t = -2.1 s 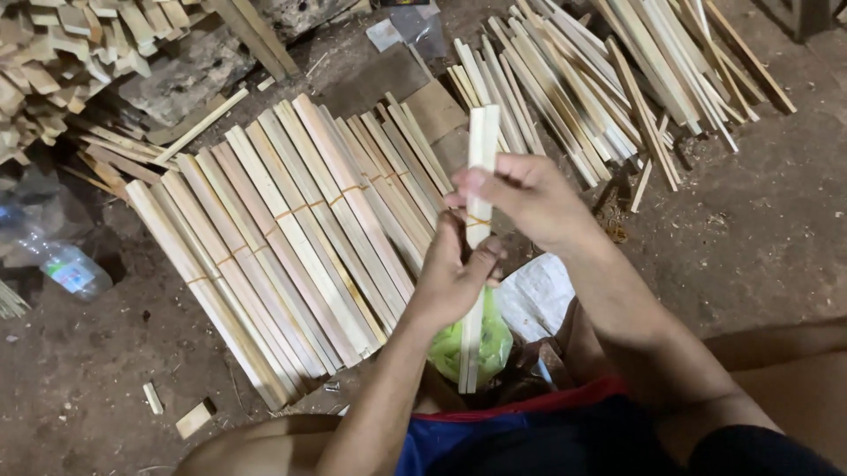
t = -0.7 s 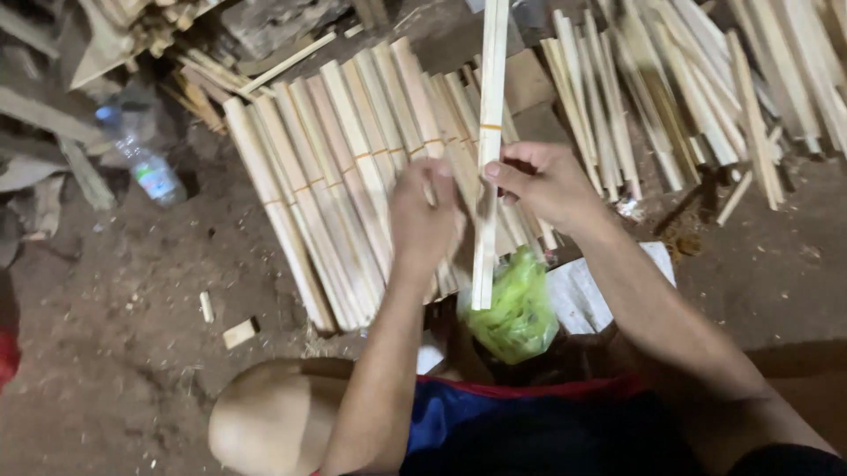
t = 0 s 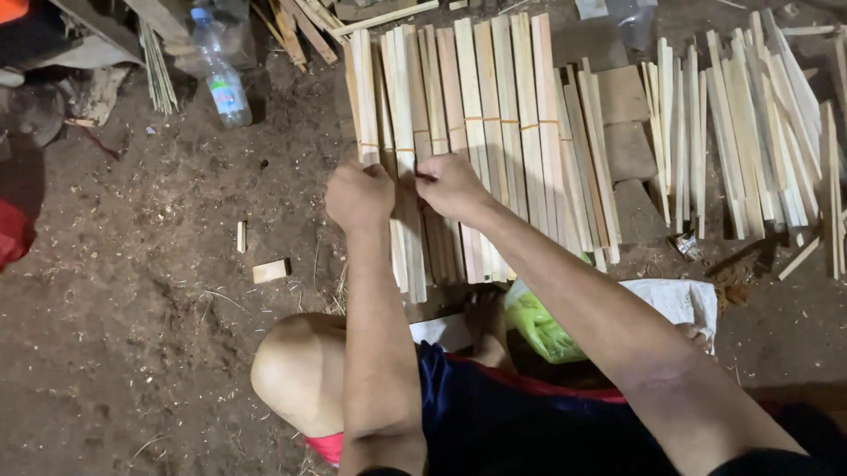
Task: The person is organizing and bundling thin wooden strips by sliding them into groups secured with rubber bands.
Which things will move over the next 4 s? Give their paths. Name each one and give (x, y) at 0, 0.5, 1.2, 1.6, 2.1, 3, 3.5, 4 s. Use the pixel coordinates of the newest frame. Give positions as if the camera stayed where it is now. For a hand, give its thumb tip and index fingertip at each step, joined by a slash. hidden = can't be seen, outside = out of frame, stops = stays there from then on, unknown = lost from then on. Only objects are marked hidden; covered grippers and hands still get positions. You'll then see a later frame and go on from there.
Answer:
pale wooden strip bundle: (405, 161) (386, 154) (377, 152) stops
pale wooden strip bundle: hidden hidden hidden hidden hidden (557, 120) (573, 149) (578, 154)
left hand: (375, 174)/(367, 180) (371, 167)/(368, 173) (487, 142)/(483, 135) (658, 221)/(649, 204) (657, 229)/(639, 214) (572, 130)/(558, 110) (581, 149)/(574, 140) (586, 152)/(579, 142)
right hand: (410, 185)/(415, 170) (403, 170)/(394, 158) (508, 173)/(494, 150) (690, 182)/(686, 186) (604, 226)/(600, 226) (618, 208)/(614, 224) (595, 244)/(598, 238) (634, 224)/(631, 218)

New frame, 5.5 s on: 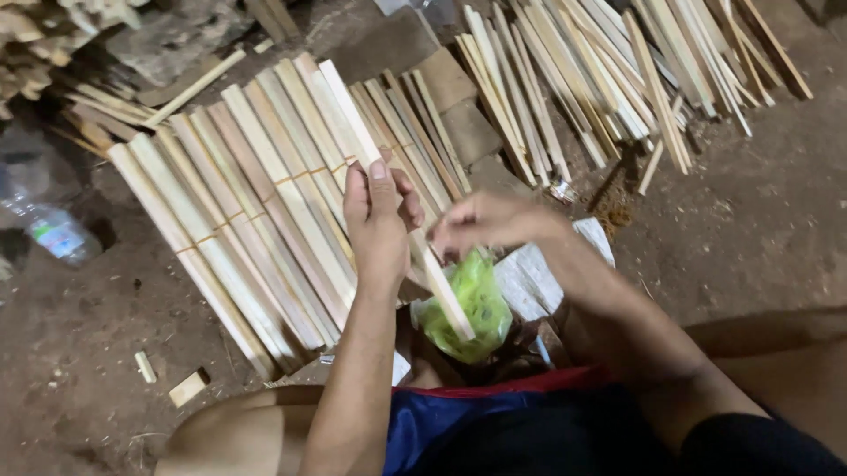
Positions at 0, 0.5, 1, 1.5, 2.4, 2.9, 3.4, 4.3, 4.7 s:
pale wooden strip bundle: (394, 198) (419, 192) (427, 197) (442, 222) (436, 241) (435, 217) (516, 236) (499, 217) (491, 138)
left hand: (372, 164)/(387, 153) (415, 161)/(430, 156) (427, 161)/(438, 158) (445, 178)/(461, 180) (433, 186)/(436, 174) (430, 179)/(436, 195) (534, 242)/(521, 250) (509, 223)/(514, 227) (479, 196)/(493, 218)
right hand: (435, 239)/(435, 245) (540, 209)/(546, 211) (539, 179)/(540, 184) (461, 173)/(461, 152) (468, 226)/(439, 214) (535, 113)/(488, 116) (718, 29)/(614, 48) (516, 99)/(505, 101) (482, 126)/(467, 132)

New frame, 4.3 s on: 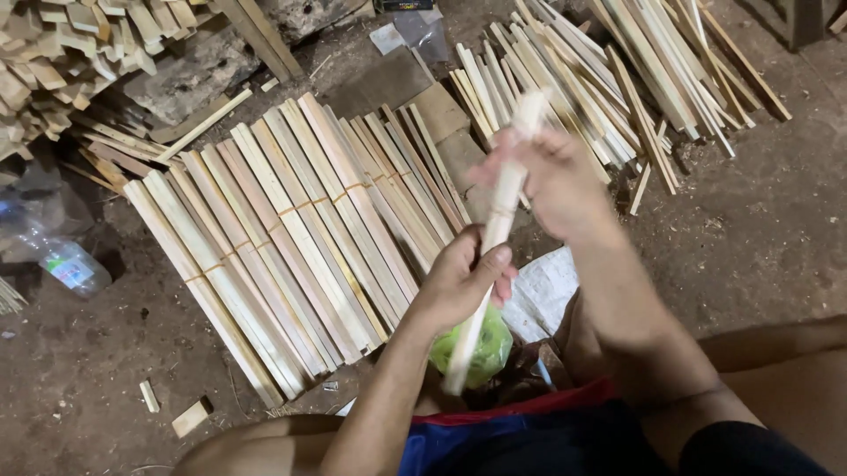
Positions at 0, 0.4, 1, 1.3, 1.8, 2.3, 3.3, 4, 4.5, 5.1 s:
pale wooden strip bundle: (494, 241) (483, 167) (421, 183) (343, 224) (257, 239) (247, 246) (223, 249) stops
left hand: (503, 246)/(508, 250) (473, 222)/(487, 242) (418, 216)/(428, 227) (250, 237)/(233, 233) (238, 270)/(189, 262) (239, 279)/(197, 259) (498, 236)/(476, 204) (520, 243)/(503, 218) (517, 240)/(502, 220) (525, 243)/(511, 224)
right hand: (504, 133)/(494, 134) (473, 157)/(460, 163) (420, 197)/(422, 198) (344, 245)/(350, 237) (247, 255)/(260, 240) (244, 255)/(241, 242) (525, 191)/(527, 191) (572, 215)/(595, 221) (551, 182)/(560, 175) (534, 183)/(540, 185)

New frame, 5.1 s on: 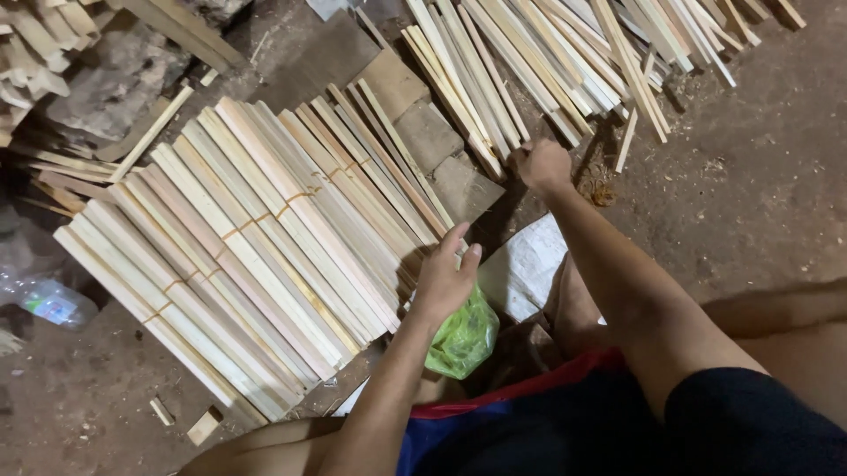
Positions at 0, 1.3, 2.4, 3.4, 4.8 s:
white and pink wooden strip bundle: hidden (365, 229) (285, 224) (351, 229) (417, 253)
left hand: (485, 253)/(472, 227) (351, 214)/(362, 204) (259, 223)/(265, 205) (333, 226)/(341, 212) (414, 215)/(431, 214)
right hand: (513, 157)/(521, 156) (525, 164)/(531, 168) (428, 305)/(421, 293) (401, 305)/(405, 283) (536, 176)/(536, 173)

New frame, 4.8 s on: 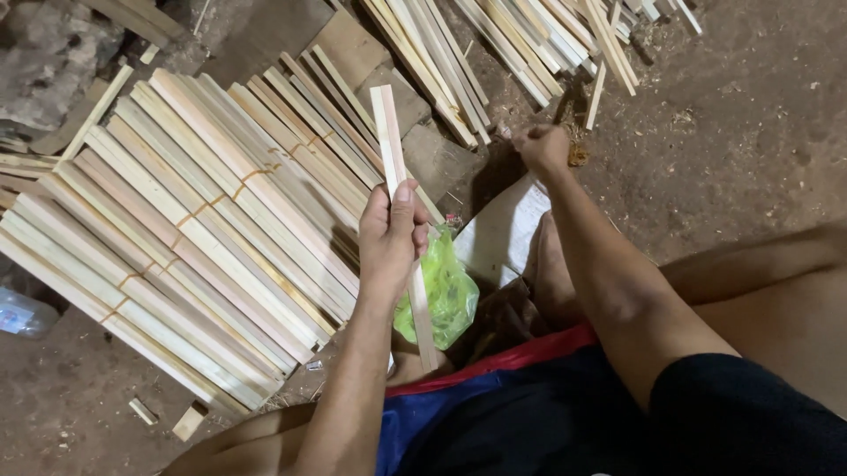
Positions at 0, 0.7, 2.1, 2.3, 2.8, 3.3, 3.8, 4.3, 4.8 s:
white and pink wooden strip bundle: (405, 227) (369, 232) (451, 236) (457, 232) (400, 236) (422, 141) (370, 152) (245, 225) (184, 265)
left hand: (399, 188)/(417, 186) (368, 193)/(373, 202) (464, 243)/(450, 251) (465, 241)/(455, 227) (412, 240)/(402, 205) (422, 217)/(441, 225) (389, 212)/(403, 224) (164, 266)/(137, 263) (147, 295)/(116, 300)
right hand: (518, 144)/(518, 141) (383, 161)/(387, 171) (535, 14)/(450, 56) (524, 50)/(448, 68) (370, 185)/(365, 166) (386, 105)/(389, 114) (378, 170)/(379, 150) (249, 252)/(251, 229) (185, 284)/(181, 270)

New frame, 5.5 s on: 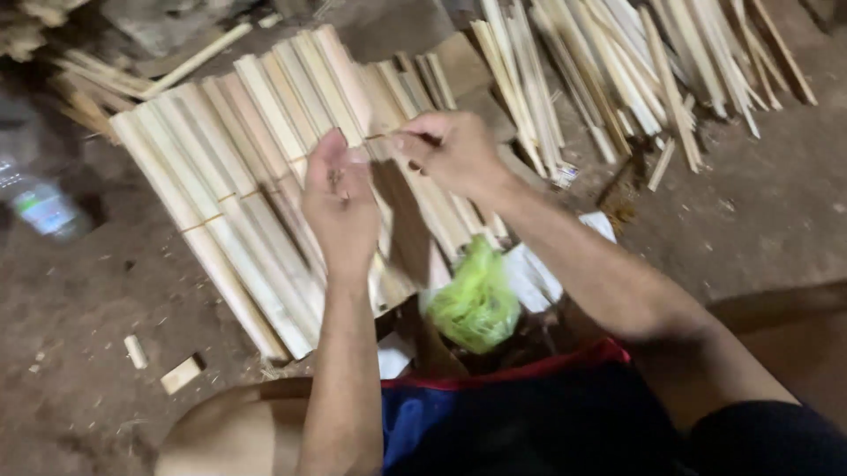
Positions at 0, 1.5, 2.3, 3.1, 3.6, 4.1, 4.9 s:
pinkish wooden strip bundle: hidden (487, 44) (477, 156) (464, 156) (401, 123) (449, 153) (515, 197)
left hand: (355, 160)/(337, 130) (514, 140)/(489, 124) (479, 145)/(484, 143) (465, 141)/(470, 142) (411, 126)/(422, 120) (440, 131)/(450, 123) (520, 161)/(529, 171)
right hand: (404, 145)/(400, 134) (559, 164)/(557, 160) (548, 161)/(549, 158) (530, 163)/(523, 144) (498, 263)/(514, 247) (480, 233)/(485, 230) (558, 138)/(564, 133)

